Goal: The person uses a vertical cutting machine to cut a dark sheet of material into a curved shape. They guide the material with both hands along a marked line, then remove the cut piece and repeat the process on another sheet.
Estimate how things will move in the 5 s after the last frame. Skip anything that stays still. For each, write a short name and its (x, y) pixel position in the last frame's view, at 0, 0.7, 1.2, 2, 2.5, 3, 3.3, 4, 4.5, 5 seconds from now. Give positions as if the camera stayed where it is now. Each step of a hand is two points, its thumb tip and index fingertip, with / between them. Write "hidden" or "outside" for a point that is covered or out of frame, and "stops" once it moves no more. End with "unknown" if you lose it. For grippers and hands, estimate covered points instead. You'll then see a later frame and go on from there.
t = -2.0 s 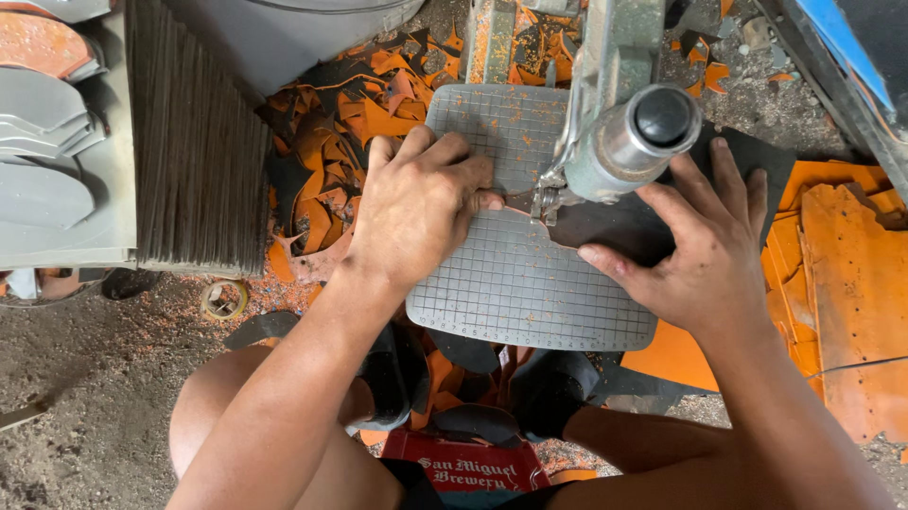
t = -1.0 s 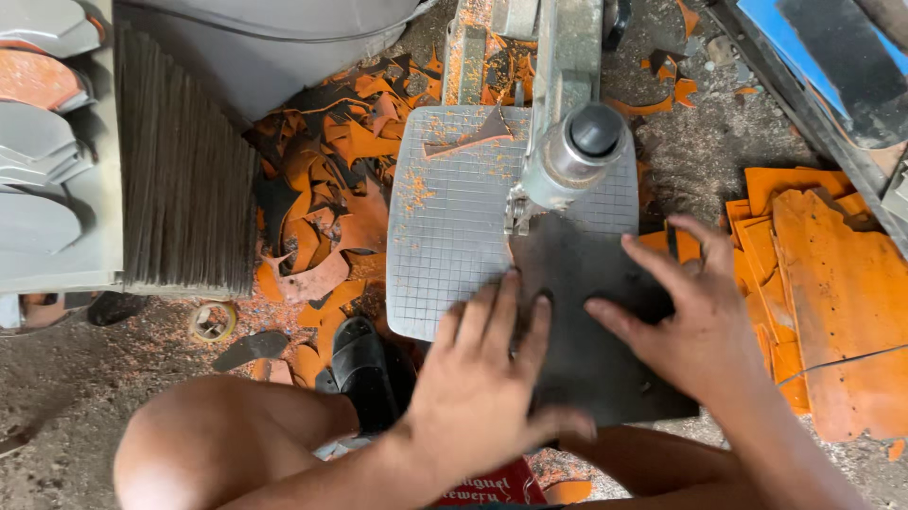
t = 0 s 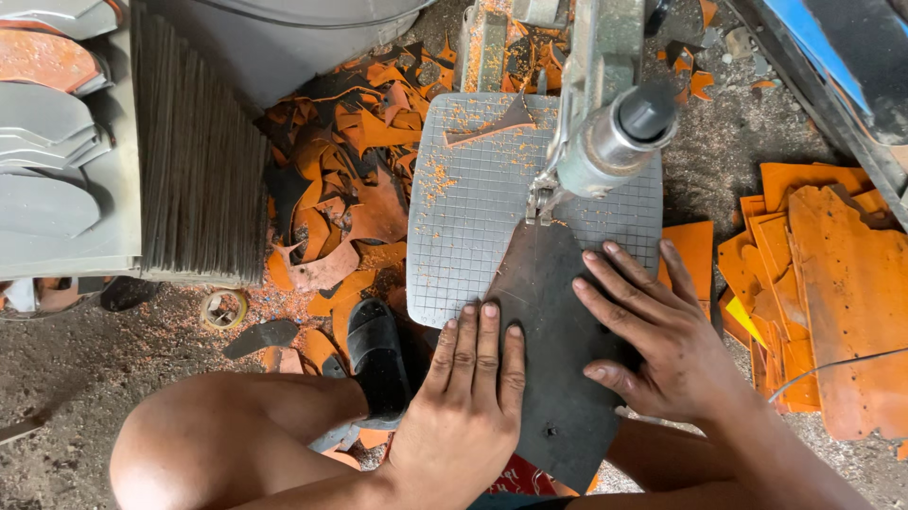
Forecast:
dark leather sheet: (556, 347) (558, 344) (557, 345) (561, 336) (566, 327) (568, 316) (571, 305) (578, 288) (578, 288) (571, 277)
left hand: (501, 391)/(506, 329) (507, 393)/(511, 331) (507, 392)/(511, 333) (513, 379)/(515, 316) (517, 368)/(519, 303) (520, 355)/(522, 290) (522, 346)/(524, 281) (530, 354)/(522, 266) (620, 412)/(527, 262) (585, 402)/(512, 242)
right hand: (580, 370)/(580, 282) (580, 375)/(582, 283) (579, 374)/(582, 283) (589, 325)/(583, 278) (597, 300)/(583, 267) (598, 277)/(583, 253) (600, 270)/(585, 243) (602, 259)/(606, 229) (637, 365)/(609, 263) (604, 366)/(603, 260)

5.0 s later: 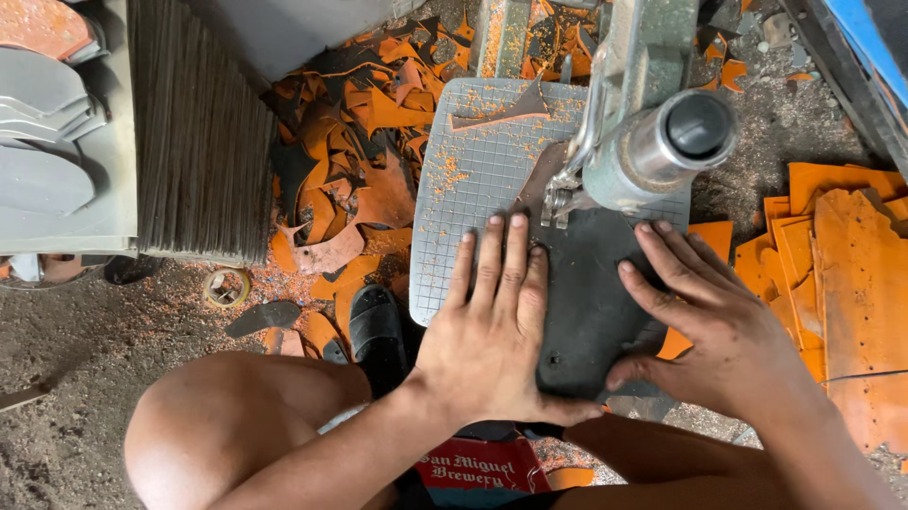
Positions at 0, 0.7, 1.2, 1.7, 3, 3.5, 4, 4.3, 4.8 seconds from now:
dark leather sheet: (585, 283) (568, 273) (560, 267) (546, 251) (539, 223) (539, 207) (534, 191) (534, 181) (538, 170)
left hand: (591, 416)/(524, 244) (569, 365)/(521, 199) (558, 308)/(503, 182) (553, 371)/(509, 289) (552, 333)/(509, 264) (555, 318)/(513, 249) (546, 308)/(512, 229) (534, 293)/(512, 216) (527, 274)/(515, 192)
right hand: (613, 377)/(620, 267) (575, 373)/(612, 269) (563, 364)/(609, 263) (619, 325)/(615, 266) (611, 296)/(613, 243) (606, 284)/(615, 227) (608, 272)/(615, 225) (594, 269)/(614, 218) (582, 261)/(617, 212)

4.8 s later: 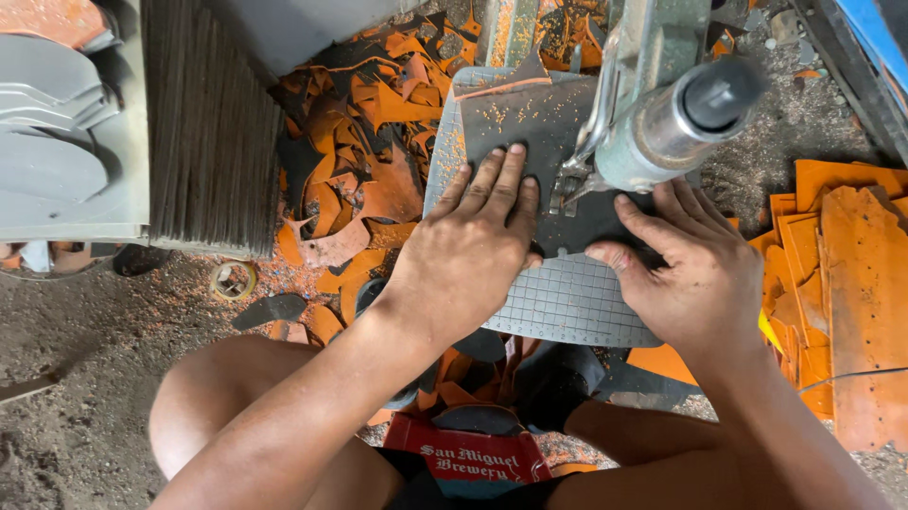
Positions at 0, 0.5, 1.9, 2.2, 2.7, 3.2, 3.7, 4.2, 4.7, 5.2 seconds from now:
dark leather sheet: (546, 159) (551, 147) (563, 127) (568, 121) (561, 90) (451, 166) (465, 255) (468, 252) (469, 249) (471, 239)
curved dark leather piece: hidden hidden hidden hidden hidden (607, 272) (595, 272) (592, 269) (594, 264) (593, 254)
left hand: (535, 262)/(523, 181) (530, 237)/(531, 162) (525, 190)/(542, 124) (530, 180)/(551, 120) (514, 137)/(568, 118) (460, 282)/(472, 248) (524, 387)/(513, 324) (543, 374)/(524, 310) (546, 367)/(525, 306) (555, 350)/(511, 250)
right hand: (590, 250)/(625, 201) (591, 240)/(621, 198) (592, 239)/(624, 218) (588, 240)/(622, 220) (600, 233)/(629, 219) (602, 283)/(609, 236) (577, 304)/(587, 249) (576, 301)/(590, 249) (573, 287)/(585, 242) (576, 277)/(591, 233)

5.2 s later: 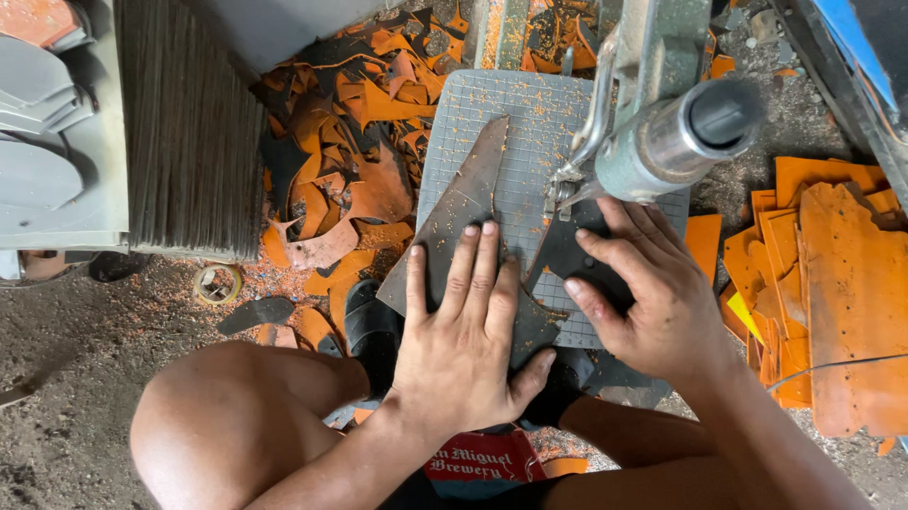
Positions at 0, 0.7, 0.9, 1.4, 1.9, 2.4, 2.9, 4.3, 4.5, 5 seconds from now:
dark leather sheet: (465, 244) (463, 225) (465, 221) (465, 204) (467, 183) (459, 173) (462, 268) (523, 221) (525, 217) (521, 200)
curved dark leather piece: (587, 258) (588, 243) (591, 238) (598, 227) (606, 216) (624, 199) hidden hidden hidden hidden
left hand: (551, 354)/(505, 255) (555, 326)/(500, 222) (555, 320)/(500, 214) (555, 296)/(499, 192) (558, 274)/(502, 165) (556, 279)/(482, 156) (424, 313)/(415, 243) (561, 315)/(497, 208) (537, 309)/(499, 187) (506, 305)/(483, 198)
right hand: (571, 281)/(586, 237) (573, 266)/(588, 220) (574, 258)/(587, 214) (577, 242)/(595, 206) (575, 224)/(586, 195) (593, 199)/(612, 172) (535, 392)/(543, 343) (619, 294)/(612, 264) (595, 308)/(602, 266) (559, 304)/(577, 266)

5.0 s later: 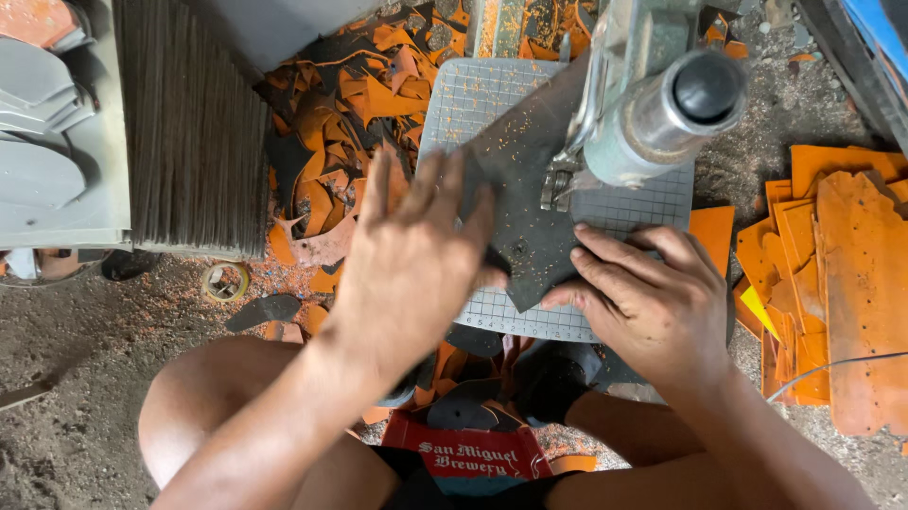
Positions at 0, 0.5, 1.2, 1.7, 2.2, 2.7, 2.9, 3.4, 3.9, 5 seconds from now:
dark leather sheet: (518, 191) (518, 185) (519, 174) (521, 167) (522, 152) (523, 136) (524, 131) (521, 119) (504, 118) (491, 159)
left hand: (503, 298)/(478, 190) (511, 310)/(484, 212) (500, 292)/(486, 188) (508, 288)/(486, 180) (509, 271)/(486, 167) (509, 260)/(488, 153) (510, 255)/(488, 147) (511, 237)/(490, 133) (515, 240)/(475, 135) (507, 234)/(521, 112)
right hand: (558, 297)/(576, 258) (602, 266)/(587, 248) (590, 261)/(589, 239) (589, 255)/(607, 220) (593, 237)/(603, 205) (590, 221)/(598, 198) (597, 211)/(599, 191) (594, 188)/(608, 181) (609, 176)/(628, 149) (616, 216)/(634, 180)

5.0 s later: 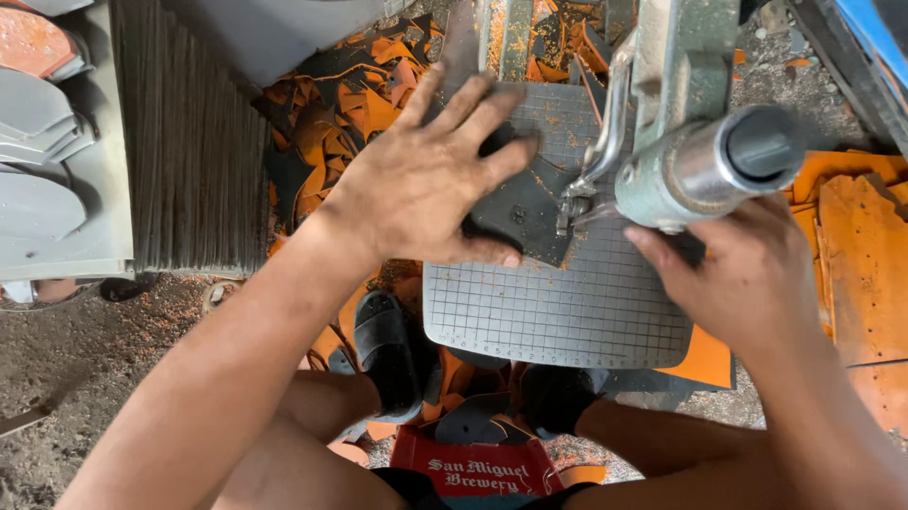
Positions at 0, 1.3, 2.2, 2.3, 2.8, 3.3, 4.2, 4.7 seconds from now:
dark leather sheet: (504, 184) (486, 180) (485, 171) (485, 171) (421, 224) (502, 334) (546, 333) (551, 328)
left hand: (520, 258)/(534, 137) (538, 257)/(498, 142) (539, 237)/(497, 132) (539, 237)/(497, 132) (505, 241)/(417, 160) (501, 323)/(463, 249) (550, 424)/(536, 309) (557, 412)/(536, 305)
right hand: (631, 237)/(649, 202) (642, 268)/(660, 234) (646, 263)/(664, 231) (648, 263)/(665, 230) (638, 271)/(661, 243) (529, 400)/(562, 301) (559, 406)/(581, 291) (567, 399)/(582, 285)

